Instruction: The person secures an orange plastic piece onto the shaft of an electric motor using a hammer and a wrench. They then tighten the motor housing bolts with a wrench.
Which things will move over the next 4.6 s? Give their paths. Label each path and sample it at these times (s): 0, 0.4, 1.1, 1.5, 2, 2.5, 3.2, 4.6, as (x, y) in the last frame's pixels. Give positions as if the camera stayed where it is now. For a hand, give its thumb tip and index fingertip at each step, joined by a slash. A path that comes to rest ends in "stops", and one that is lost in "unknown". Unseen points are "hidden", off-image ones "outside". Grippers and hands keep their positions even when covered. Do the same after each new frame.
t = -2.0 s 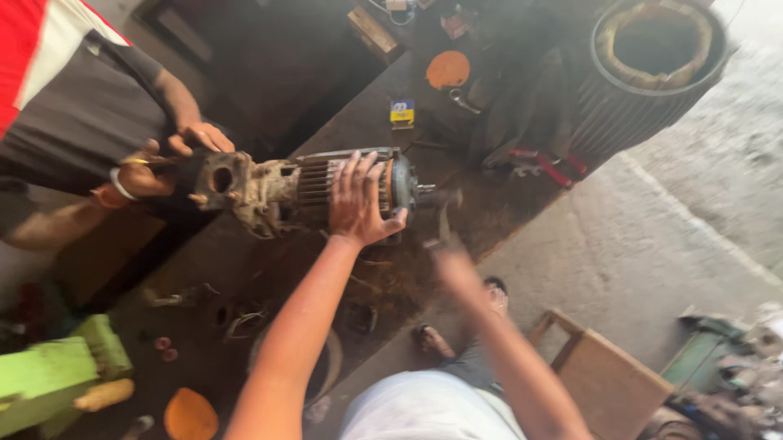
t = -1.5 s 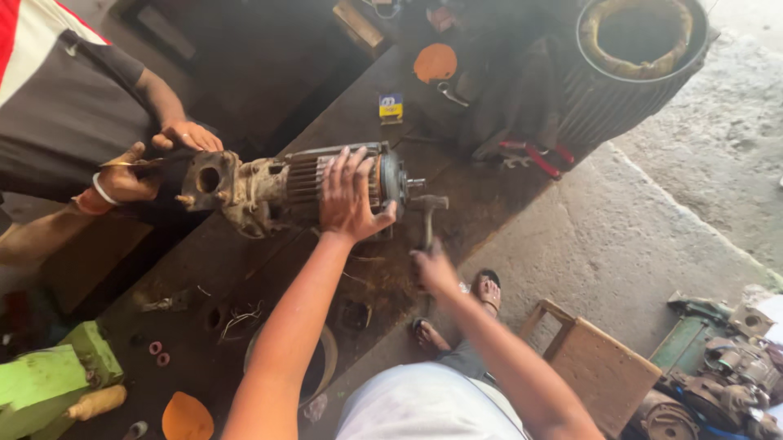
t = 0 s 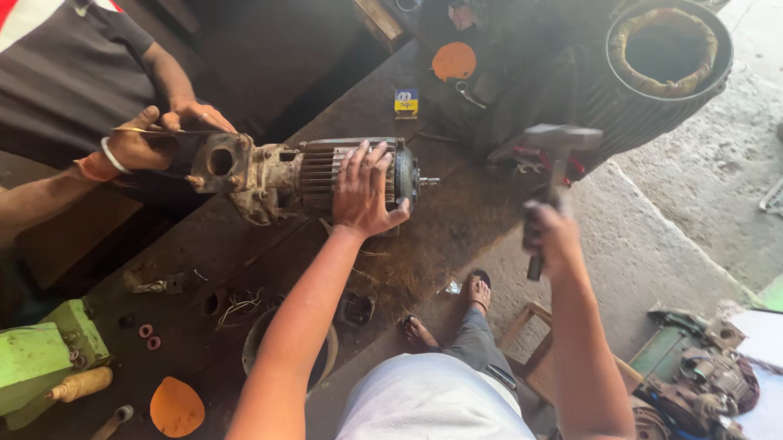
steel hammer: (555, 177) (461, 186) (500, 199) (469, 202) (468, 200) (474, 199) (462, 200) (462, 200)
left hand: (407, 196)/(387, 154) (406, 197)/(386, 154) (406, 198)/(388, 155) (406, 204)/(390, 158) (406, 194)/(387, 159) (407, 204)/(392, 165) (337, 378)/(328, 373) (413, 211)/(395, 184)
right hand: (531, 204)/(536, 201) (452, 218)/(452, 208) (487, 221)/(490, 212) (467, 220)/(476, 199) (496, 220)/(479, 197) (489, 214)/(476, 189) (503, 216)/(490, 205) (430, 151)/(432, 144)

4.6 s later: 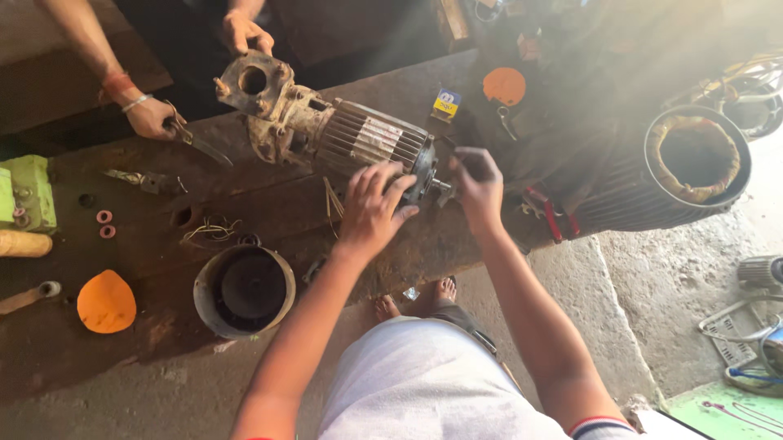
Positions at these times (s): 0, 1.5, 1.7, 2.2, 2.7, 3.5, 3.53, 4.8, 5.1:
left hand: (415, 211)/(409, 180) (411, 208)/(406, 196) (412, 208)/(408, 194) (410, 209)/(399, 189) (328, 248)/(323, 233) (319, 311)/(309, 307) (320, 311)/(312, 307) (422, 242)/(416, 234) (372, 271)/(374, 264)
right hand: (451, 163)/(454, 157) (436, 147)/(435, 146) (438, 148)/(442, 146) (442, 139)/(444, 148) (442, 153)/(442, 159) (451, 157)/(453, 157) (455, 161)/(457, 161) (439, 233)/(437, 218) (427, 199)/(430, 193)

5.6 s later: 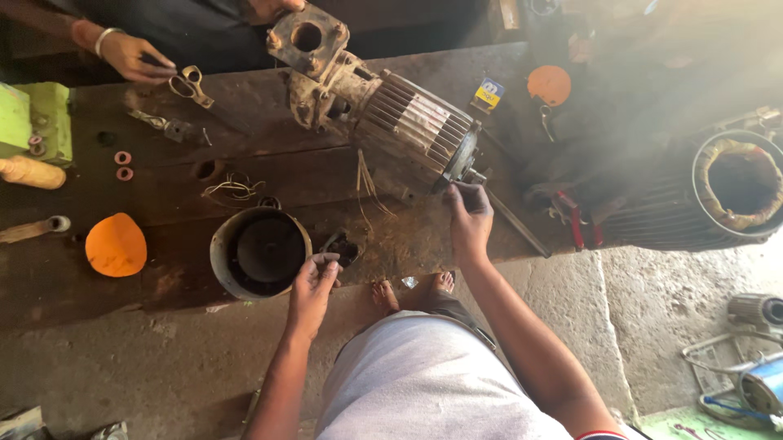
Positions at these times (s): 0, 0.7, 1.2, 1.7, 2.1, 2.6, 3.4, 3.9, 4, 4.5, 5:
left hand: (335, 264)/(338, 258) (329, 262)/(333, 257) (325, 261)/(329, 255) (322, 260)/(326, 255) (323, 253)/(321, 245) (335, 254)/(336, 258) (331, 251)/(335, 252) (394, 253)/(387, 224) (391, 254)/(387, 218) (339, 266)/(333, 245) (316, 262)/(316, 252)
right hand: (453, 184)/(453, 186) (454, 179)/(449, 191) (461, 188)/(453, 198) (458, 185)/(448, 200) (459, 183)/(450, 205) (440, 227)/(438, 236) (398, 251)/(405, 252) (402, 244)/(400, 237) (423, 224)/(420, 218) (439, 201)/(441, 196) (437, 204)/(437, 197)

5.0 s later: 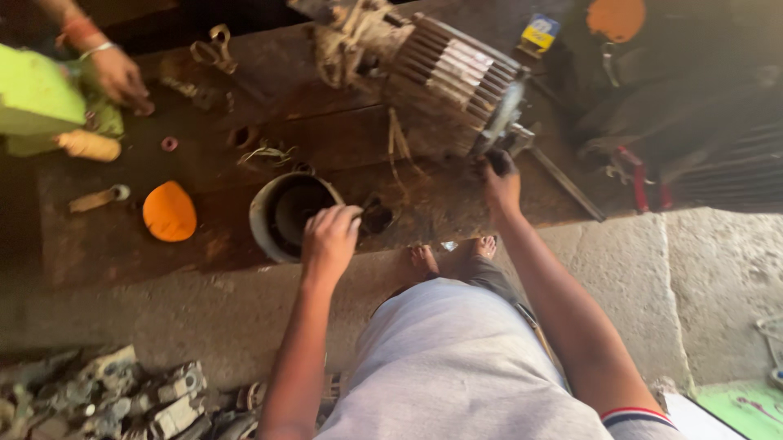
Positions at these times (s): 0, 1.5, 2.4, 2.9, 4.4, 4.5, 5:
electric motor with pump housing: (422, 61) (422, 61) (460, 44) (465, 43) (457, 48) stops
left hand: (357, 222)/(356, 211) (416, 204)/(416, 195) (564, 73)/(548, 49) (559, 69)/(553, 46) (538, 73)/(538, 49) stops
right hand: (485, 160)/(484, 153) (453, 203)/(450, 198) (532, 106)/(532, 102) (529, 103)/(531, 111) (521, 102)/(513, 100) (522, 100)/(513, 99) (524, 97)/(515, 94)

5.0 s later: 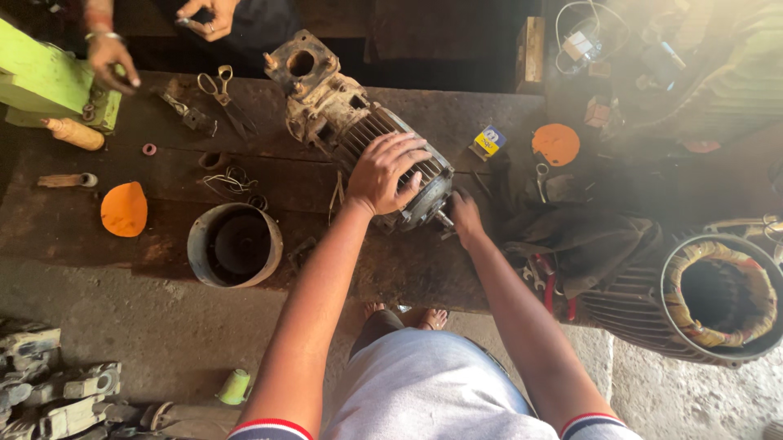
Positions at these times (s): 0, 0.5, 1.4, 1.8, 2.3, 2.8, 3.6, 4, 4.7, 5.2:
steel hammer: (450, 233) (468, 248) (463, 272) (490, 310) (480, 302) (451, 267) (534, 297) (510, 276) (523, 310) (519, 305)
electric motor with pump housing: (362, 139) (364, 136) (352, 133) (345, 127) stops
left hand: (416, 173)/(425, 153) (424, 172)/(429, 151) (428, 199)/(436, 132) (420, 197)/(429, 185) (419, 188)/(426, 180) (420, 181)/(431, 170) (417, 160)/(434, 138) (420, 158)/(437, 137) (421, 164)/(440, 143) (419, 165)/(436, 145)
right hand: (454, 189)/(452, 185) (473, 272)/(487, 244) (455, 278)/(454, 271) (481, 299)/(463, 294) (451, 294)/(445, 293) (439, 281)/(437, 284) (493, 258)/(485, 256) (504, 281)/(498, 287) (469, 266)/(464, 269) (482, 268)/(481, 269)

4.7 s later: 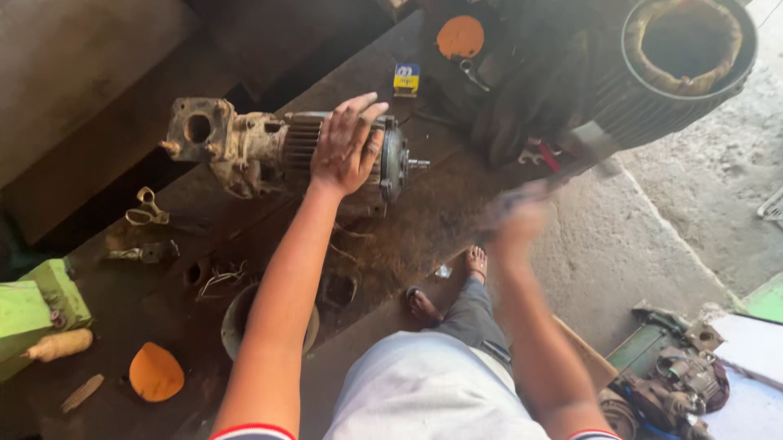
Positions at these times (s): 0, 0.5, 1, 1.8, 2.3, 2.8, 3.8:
steel hammer: (559, 177) (553, 175) (516, 174) (465, 181) (432, 184) (486, 176) (522, 203)
left hand: (380, 136)/(383, 106) (379, 138)/(381, 110) (380, 137)/(383, 110) (382, 137)/(380, 128) (378, 134)/(381, 101) (389, 131)/(394, 101) (395, 157)/(391, 151)
right hand: (482, 189)/(479, 196) (494, 182)/(493, 184) (481, 185)/(472, 202) (457, 212)/(459, 208) (414, 197)/(419, 191) (439, 196)/(449, 187) (502, 212)/(497, 219)

